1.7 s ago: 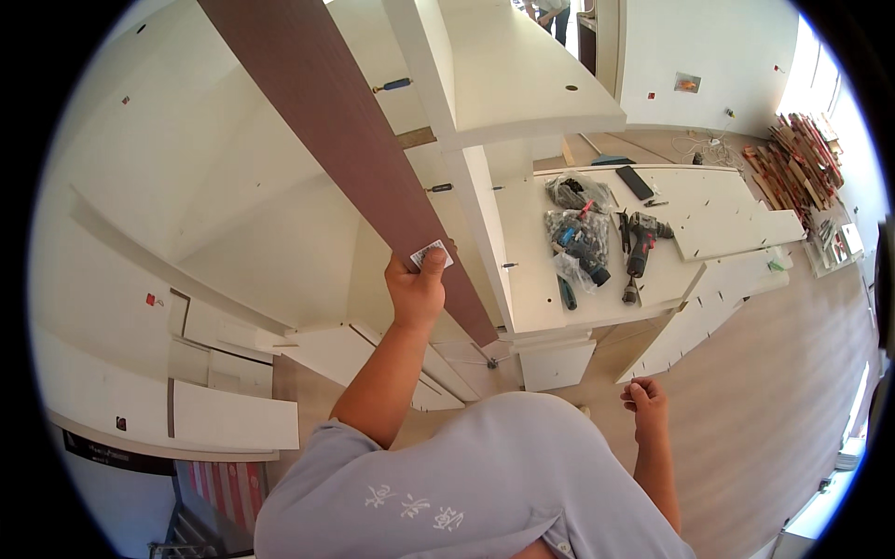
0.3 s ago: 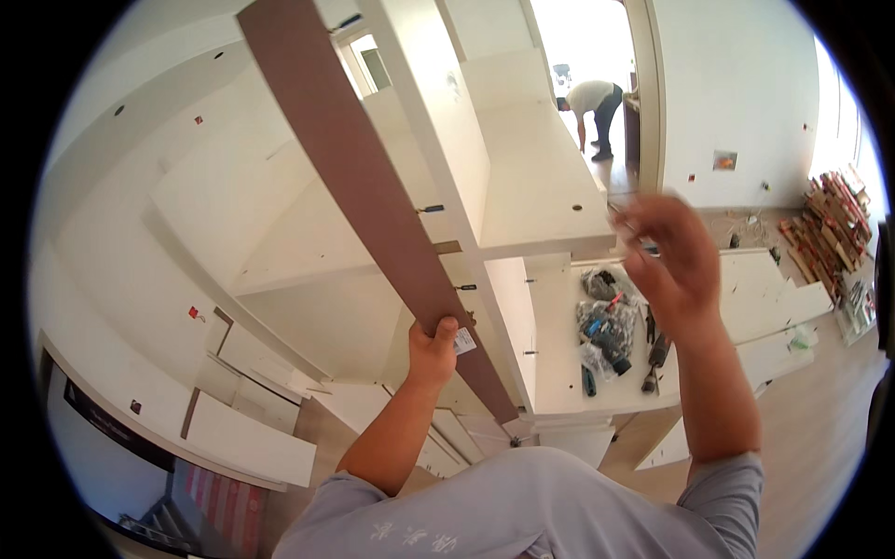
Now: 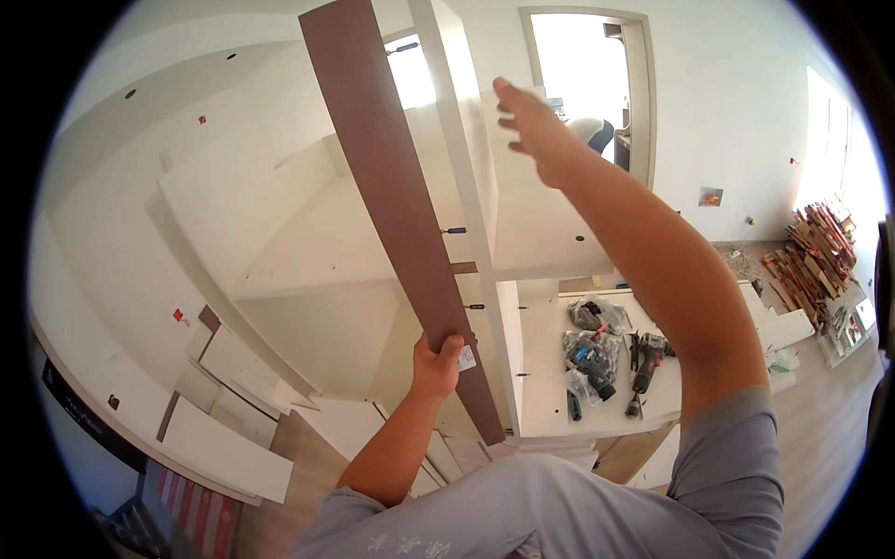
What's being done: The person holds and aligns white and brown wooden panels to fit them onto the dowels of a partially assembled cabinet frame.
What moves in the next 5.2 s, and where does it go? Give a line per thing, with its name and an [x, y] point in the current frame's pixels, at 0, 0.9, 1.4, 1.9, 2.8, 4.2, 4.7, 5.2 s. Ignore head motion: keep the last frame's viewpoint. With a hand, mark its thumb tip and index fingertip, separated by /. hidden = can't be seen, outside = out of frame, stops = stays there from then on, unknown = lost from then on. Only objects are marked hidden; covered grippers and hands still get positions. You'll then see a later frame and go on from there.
long brown wooden panel: [408, 238] [376, 230] [366, 237] [377, 255] [375, 242] [380, 236] [374, 237] [435, 237]
small white panel with dowels: [464, 133] [444, 134] [442, 134] [444, 147] [445, 141] [447, 145] [442, 150] [494, 129]
left hand: [455, 334]/[459, 328] [436, 331]/[442, 321] [438, 335]/[441, 323] [443, 348]/[445, 334] [446, 344]/[443, 332] [453, 341]/[450, 335] [457, 346]/[450, 332] [466, 344]/[462, 335]
right hand: [494, 84]/[499, 101] [471, 98]/[455, 130] [471, 97]/[453, 128] [472, 96]/[454, 126] [476, 97]/[455, 127] [475, 96]/[461, 126] [472, 97]/[457, 127] [498, 90]/[496, 105]

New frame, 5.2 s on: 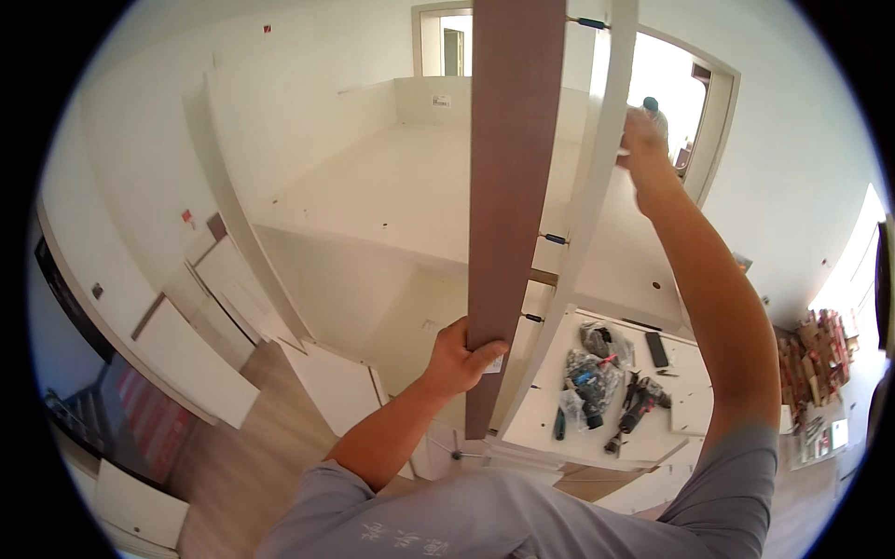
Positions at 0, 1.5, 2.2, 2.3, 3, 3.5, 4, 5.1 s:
long brown wooden panel: [503, 224] [499, 227] [503, 208] [499, 209] [467, 196] [475, 196] [498, 247] [507, 273]
small white panel with dowels: [604, 140] [598, 126] [604, 136] [603, 131] [594, 122] [597, 126] [589, 195] [582, 256]
left hand: [501, 345]/[497, 332] [493, 351]/[497, 338] [504, 339]/[501, 329] [502, 338]/[500, 329] [496, 338]/[493, 325] [496, 337]/[496, 314] [505, 336]/[505, 313] [511, 336]/[507, 309]
right hand: [626, 105]/[610, 115] [567, 239]/[570, 213] [578, 277]/[608, 204] [577, 276]/[608, 202] [567, 274]/[604, 196] [568, 276]/[603, 197] [572, 271]/[606, 201] [566, 267]/[589, 208]

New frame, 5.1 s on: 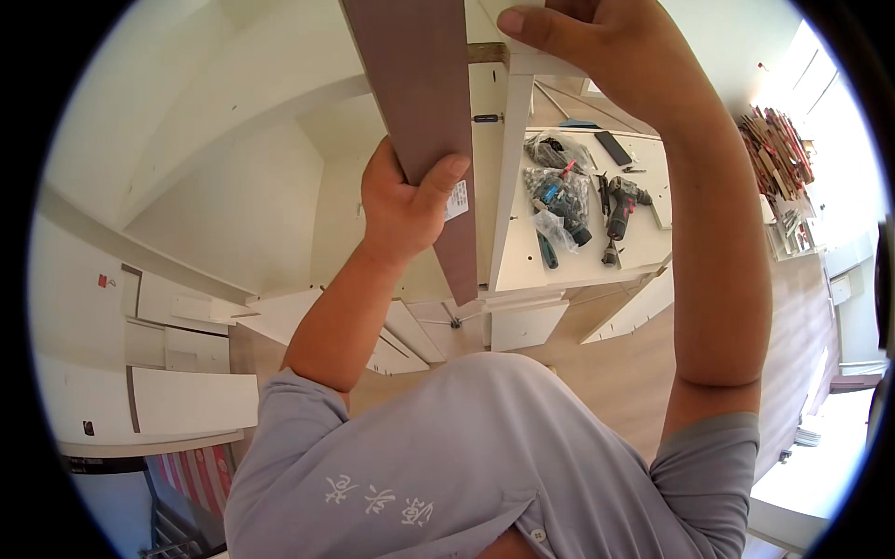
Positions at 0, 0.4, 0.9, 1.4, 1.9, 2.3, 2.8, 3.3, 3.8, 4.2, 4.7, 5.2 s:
long brown wooden panel: [424, 84] [429, 78] [447, 85] [444, 60] [421, 40] [411, 21] [434, 8] [423, 11] [378, 17] [385, 10] [399, 4] [334, 24]
small white panel with dowels: [529, 11] [527, 5] [530, 7] outside outside outside outside outside outside hidden hidden outside
left hand: [462, 161]/[443, 131] [465, 158]/[442, 139] [469, 154]/[450, 141] [470, 154]/[450, 130] [478, 162]/[469, 139] [479, 167]/[474, 134] [480, 165]/[477, 134] [473, 164]/[470, 149] [452, 166]/[446, 153] [459, 165]/[452, 155] [460, 155]/[454, 149] [427, 195]/[428, 184]
right hand: [516, 15]/outside [518, 20]/outside [510, 23]/outside [514, 29]/outside [517, 46]/outside [519, 49]/outside outside unknown

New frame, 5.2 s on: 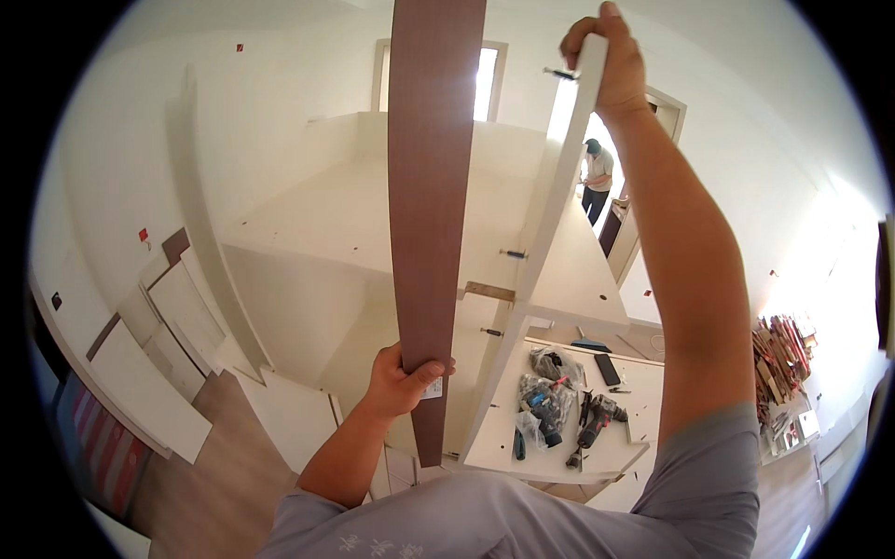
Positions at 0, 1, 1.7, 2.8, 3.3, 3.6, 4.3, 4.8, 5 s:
long brown wooden panel: [428, 231] [327, 338] [295, 425] [316, 381] [300, 370] [333, 355] [309, 368] [271, 385] [268, 378]
small white panel with dowels: [559, 168] [619, 388] [589, 400] [594, 407] [562, 404] stops
large white notched shelf panel: [380, 217] [380, 217] [380, 217] [380, 217] [380, 217] [433, 241] [459, 253] [445, 248] [445, 238]
left hand: [441, 365]/[444, 359] [435, 451]/[429, 430] [426, 515]/[403, 495] [451, 469]/[444, 449] [411, 432]/[420, 406] [398, 415]/[413, 389] [382, 422]/[398, 394] [352, 433]/[368, 403] [344, 430]/[363, 402]
right hand: [602, 9]/[571, 45] [694, 361]/[680, 365] [654, 381]/[640, 384] [637, 365]/[632, 363] [600, 355]/[608, 304] [585, 359]/[595, 317] [597, 355]/[616, 307] [614, 334]/[610, 303] [604, 324]/[610, 296]

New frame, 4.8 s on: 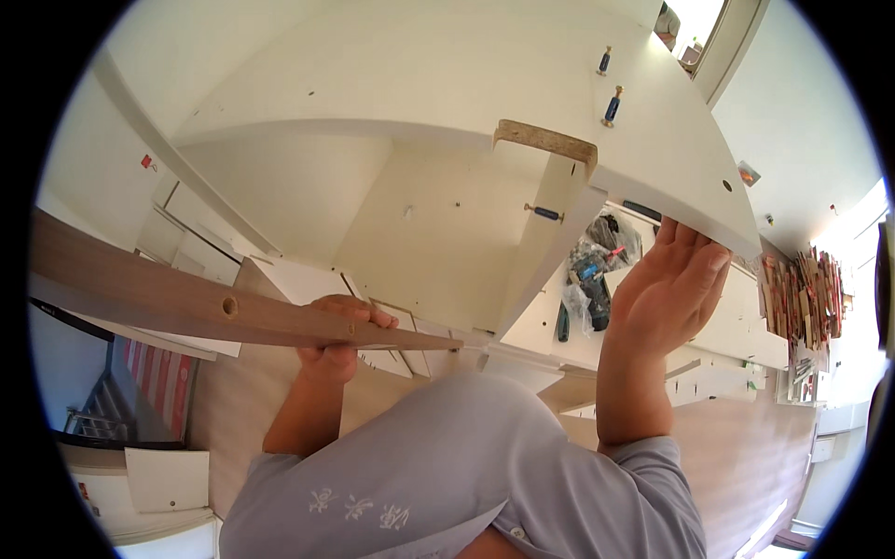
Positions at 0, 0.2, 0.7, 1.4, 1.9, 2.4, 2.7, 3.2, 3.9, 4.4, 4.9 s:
long brown wooden panel: [231, 314] [224, 307] [221, 229] [273, 117] [291, 137] [302, 137] [303, 128] [302, 123] [303, 124] [303, 127] [327, 133]
large white notched shelf panel: [468, 70] [468, 54] [470, 62] [477, 74] [493, 67] stops
white divider panel with dowels: [543, 252] [543, 252] [543, 252] [543, 252] [557, 229] [558, 224] [561, 215] [562, 208] [569, 212] [560, 226] [556, 229]
left hand: [340, 358]/[364, 309] [328, 358]/[356, 308] [298, 277]/[330, 222] [312, 185]/[336, 134] [290, 183]/[326, 126] [300, 171]/[328, 112] [290, 169]/[327, 107] [297, 159]/[331, 102] [292, 157]/[332, 105] [310, 163]/[344, 119] [342, 190]/[374, 137]
right hand: [734, 255]/[727, 197] [726, 236]/[729, 186] [709, 233]/[732, 182] [664, 238]/[708, 194] [538, 252]/[574, 198] [543, 246]/[578, 199] [545, 240]/[580, 195] [552, 237]/[581, 193] [558, 243]/[595, 192] [554, 255]/[592, 204] [554, 257]/[593, 201]

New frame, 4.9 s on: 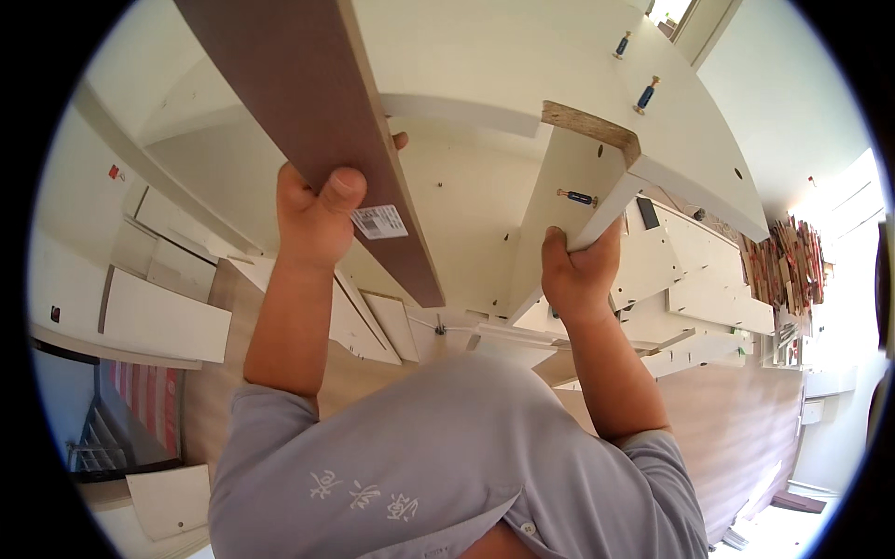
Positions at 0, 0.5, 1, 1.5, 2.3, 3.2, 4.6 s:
long brown wooden panel: [322, 112] [374, 78] [301, 89] [297, 85] [186, 234] [437, 326] [468, 328]
large white notched shelf panel: [489, 49] [489, 49] [489, 49] [489, 49] [489, 49] [489, 49] [466, 33]
white divider panel with dowels: [562, 210] [568, 224] [572, 227] [567, 232] [580, 246] stops
left hand: [346, 177]/[372, 116] [397, 179]/[414, 134] [351, 176]/[390, 110] [340, 184]/[379, 105] [381, 365]/[390, 283] [452, 333]/[445, 313] [507, 262]/[486, 200]
right hand: [559, 238]/[598, 180] [552, 239]/[588, 185] [550, 235]/[594, 175] [538, 243]/[591, 175] [586, 257]/[617, 185] [652, 348]/[651, 328] [739, 232]/[729, 166]

